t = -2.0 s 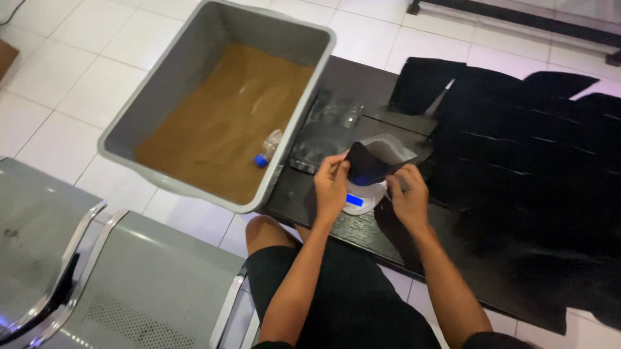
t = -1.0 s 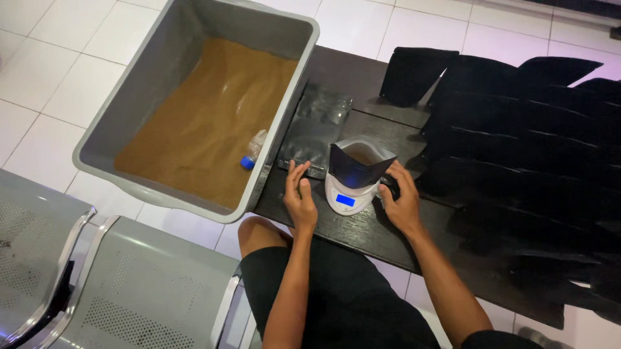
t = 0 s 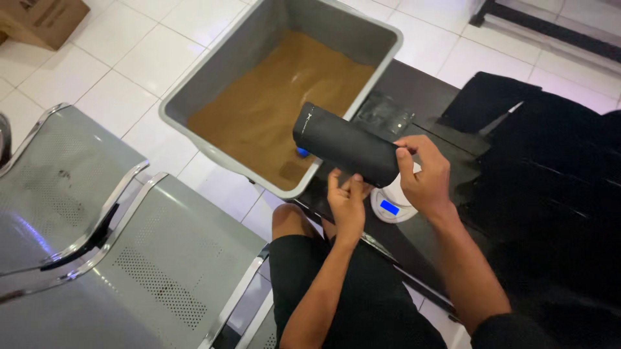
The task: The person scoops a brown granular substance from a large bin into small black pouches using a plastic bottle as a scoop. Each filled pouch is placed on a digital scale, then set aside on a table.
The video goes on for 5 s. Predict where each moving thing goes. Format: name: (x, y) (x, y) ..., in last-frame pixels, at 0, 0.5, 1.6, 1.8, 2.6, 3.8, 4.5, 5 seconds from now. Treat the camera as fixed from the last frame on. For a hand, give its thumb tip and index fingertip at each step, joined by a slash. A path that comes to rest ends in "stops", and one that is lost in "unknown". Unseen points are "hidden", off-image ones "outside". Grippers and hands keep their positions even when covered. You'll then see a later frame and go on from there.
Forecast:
black stand-up pouch: (347, 145) (344, 144) (342, 149) (345, 145) (419, 175) (417, 177) (341, 145) (344, 152)
left hand: (358, 175)/(346, 166) (358, 172)/(351, 164) (356, 174)/(351, 166) (356, 172)/(353, 165) (390, 175)/(393, 165) (396, 188)/(388, 166) (360, 173)/(344, 154) (345, 176)/(325, 159)
right hand: (400, 146)/(398, 145) (396, 139)/(389, 137) (395, 144)/(389, 143) (397, 148)/(393, 145) (431, 194)/(435, 192) (433, 196)/(433, 196) (389, 137)/(384, 138) (390, 169)/(389, 167)

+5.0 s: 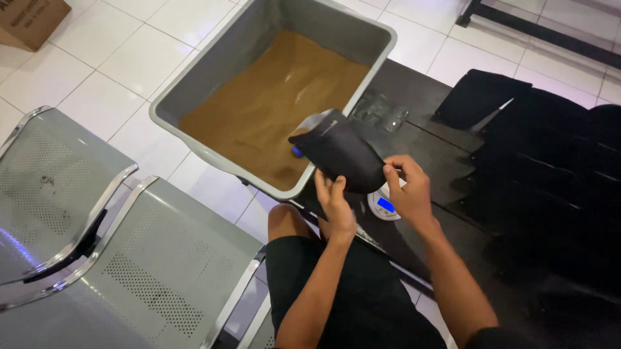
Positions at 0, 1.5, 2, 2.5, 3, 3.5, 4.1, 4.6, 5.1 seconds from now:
black stand-up pouch: (341, 150) (410, 172) (412, 172) (397, 193) (397, 200) (399, 204) (401, 198) (436, 140) (468, 131)
left hand: (343, 174)/(322, 158) (370, 176)/(369, 153) (393, 160)/(391, 159) (410, 197)/(400, 180) (403, 195)/(396, 186) (417, 200)/(411, 192) (391, 187)/(399, 178) (430, 149)/(424, 131) (460, 131)/(464, 119)
right hand: (388, 166)/(386, 164) (438, 190)/(434, 183) (428, 181)/(430, 183) (403, 197)/(417, 177) (408, 192)/(410, 192) (404, 196)/(406, 193) (418, 184)/(412, 182) (464, 180)/(491, 157) (430, 205)/(428, 194)

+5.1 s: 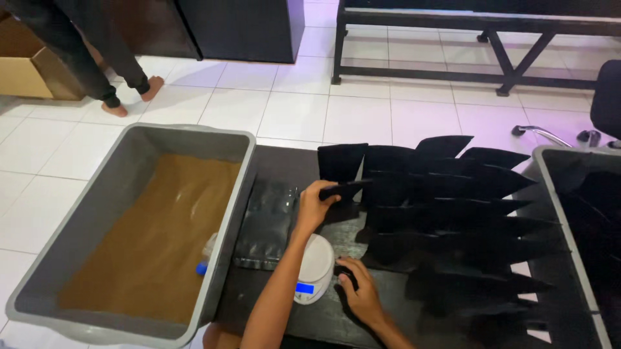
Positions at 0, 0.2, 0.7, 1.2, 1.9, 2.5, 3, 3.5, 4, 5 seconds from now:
black stand-up pouch: (266, 225) (266, 225) (266, 225) (266, 220) (242, 287) (277, 271) (286, 267) (275, 254) (283, 256) (266, 265)
left hand: (339, 195)/(337, 185) (339, 196)/(337, 184) (300, 220)/(275, 198) (287, 221)/(274, 209) (231, 264)/(239, 250) (282, 308)/(274, 268) (283, 294)/(279, 267) (275, 284)/(274, 292) (285, 288)/(281, 307) (314, 287)/(303, 297)
right hand: (341, 273)/(337, 261) (345, 271)/(338, 261) (344, 268)/(338, 259) (344, 266)/(340, 257) (257, 310)/(253, 288) (268, 311)/(287, 264) (285, 290)/(291, 260) (287, 278)/(276, 267) (293, 284)/(288, 277) (324, 286)/(315, 279)

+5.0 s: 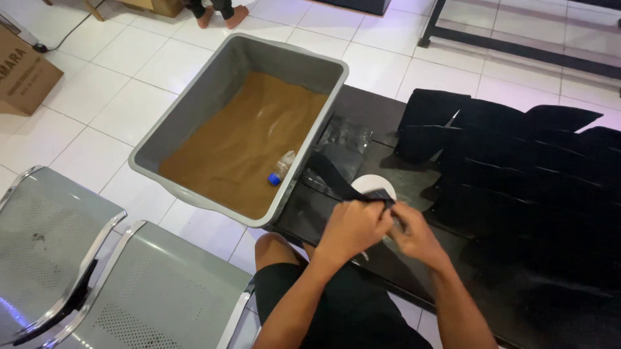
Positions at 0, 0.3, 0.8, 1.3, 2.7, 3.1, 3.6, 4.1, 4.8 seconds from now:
black stand-up pouch: (344, 184) (368, 189) (395, 201) (398, 205) (289, 159) (197, 153) (198, 155) (200, 157) (195, 157)
clear plastic bottle scoop with blue cap: (282, 167) (282, 167) (282, 167) (282, 167) hidden (271, 173) (264, 146) (304, 107) (250, 164)
left hand: (388, 213)/(373, 221) (400, 233)/(391, 233) (366, 179)/(355, 159) (358, 178)/(360, 177) (306, 189)/(265, 123) (214, 147)/(166, 131) (213, 147)/(172, 133) (212, 147)/(175, 133) (208, 146)/(167, 135)
right hand: (385, 225)/(379, 215) (395, 248)/(399, 236) (420, 258)/(416, 236) (439, 234)/(410, 214) (338, 156)/(339, 143) (279, 178)/(274, 171) (280, 152)/(268, 133) (316, 99)/(307, 96) (272, 170)/(264, 165)

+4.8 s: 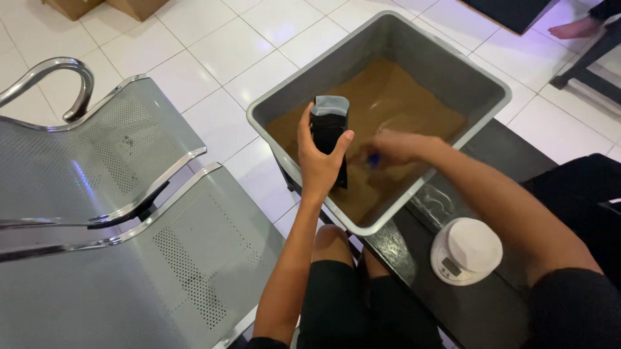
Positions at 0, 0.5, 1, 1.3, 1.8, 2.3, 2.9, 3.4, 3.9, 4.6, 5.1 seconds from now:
black stand-up pouch: (330, 138) (352, 143) (346, 140) (335, 136) (329, 136) (356, 145) (336, 136) (334, 135) (355, 149) (337, 136) (346, 141)
clear plastic bottle scoop with blue cap: (363, 158) (409, 106) (401, 96) (386, 124) (366, 146) (400, 108) (392, 106) (366, 143) (401, 106) (380, 169) (399, 143)
left hand: (351, 132)/(310, 104) (377, 160)/(353, 116) (366, 146)/(335, 112) (357, 138)/(320, 108) (351, 134)/(311, 105) (378, 162)/(357, 116) (359, 137)/(320, 108) (356, 135)/(317, 106) (376, 160)/(355, 117) (357, 132)/(319, 106) (367, 141)/(335, 108)
right hand: (379, 171)/(371, 162) (441, 115)/(434, 94) (429, 101)/(416, 80) (401, 125)/(388, 111) (377, 162)/(365, 147) (425, 117)/(417, 92) (409, 114)/(402, 98) (379, 152)/(369, 137) (422, 114)/(417, 93) (386, 177)/(375, 173) (418, 150)/(405, 135)

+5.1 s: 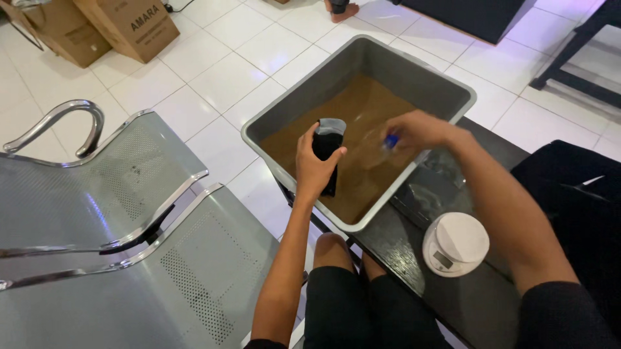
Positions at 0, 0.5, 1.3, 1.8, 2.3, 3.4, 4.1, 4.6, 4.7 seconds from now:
black stand-up pouch: (328, 149) (337, 155) (316, 146) (319, 146) (334, 154) (372, 129) (470, 218) (466, 223) (466, 223)
clear plastic bottle scoop with blue cap: (378, 149) (371, 116) (355, 183) (381, 153) (350, 119) (360, 194) stops
left hand: (346, 148)/(316, 122) (356, 160)/(333, 126) (333, 142)/(300, 123) (338, 145)/(305, 121) (353, 158)/(327, 123) (350, 134)/(337, 112) (457, 213)/(458, 195) (394, 208)/(397, 201) (396, 208)/(399, 201)
right hand: (396, 153)/(384, 142) (393, 120)/(382, 104) (365, 184)/(352, 181) (397, 154)/(386, 142) (377, 118)/(360, 108) (394, 146)/(401, 141) (480, 237)/(490, 230) (503, 260)/(499, 249) (501, 260)/(499, 248)

